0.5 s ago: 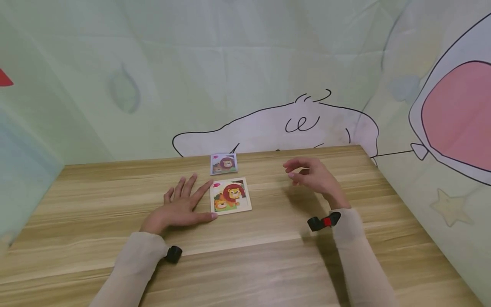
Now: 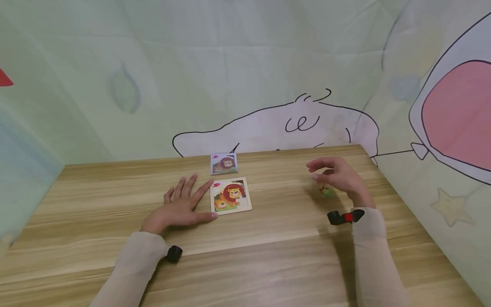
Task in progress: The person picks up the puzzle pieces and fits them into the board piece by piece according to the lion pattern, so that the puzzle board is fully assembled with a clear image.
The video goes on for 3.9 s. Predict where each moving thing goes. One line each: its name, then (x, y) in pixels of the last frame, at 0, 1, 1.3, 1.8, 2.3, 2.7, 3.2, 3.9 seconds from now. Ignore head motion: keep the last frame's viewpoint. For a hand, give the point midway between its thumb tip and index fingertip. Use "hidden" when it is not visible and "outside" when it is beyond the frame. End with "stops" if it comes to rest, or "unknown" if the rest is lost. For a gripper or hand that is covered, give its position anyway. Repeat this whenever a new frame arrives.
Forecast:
small green and red puzzle piece: (326, 191) (325, 191) (325, 192) (320, 186) (311, 168) (295, 169) (277, 175) (257, 188)
right hand: (300, 172) (313, 190) (313, 190) (312, 181) (301, 165) (287, 164) (269, 170) (248, 183)

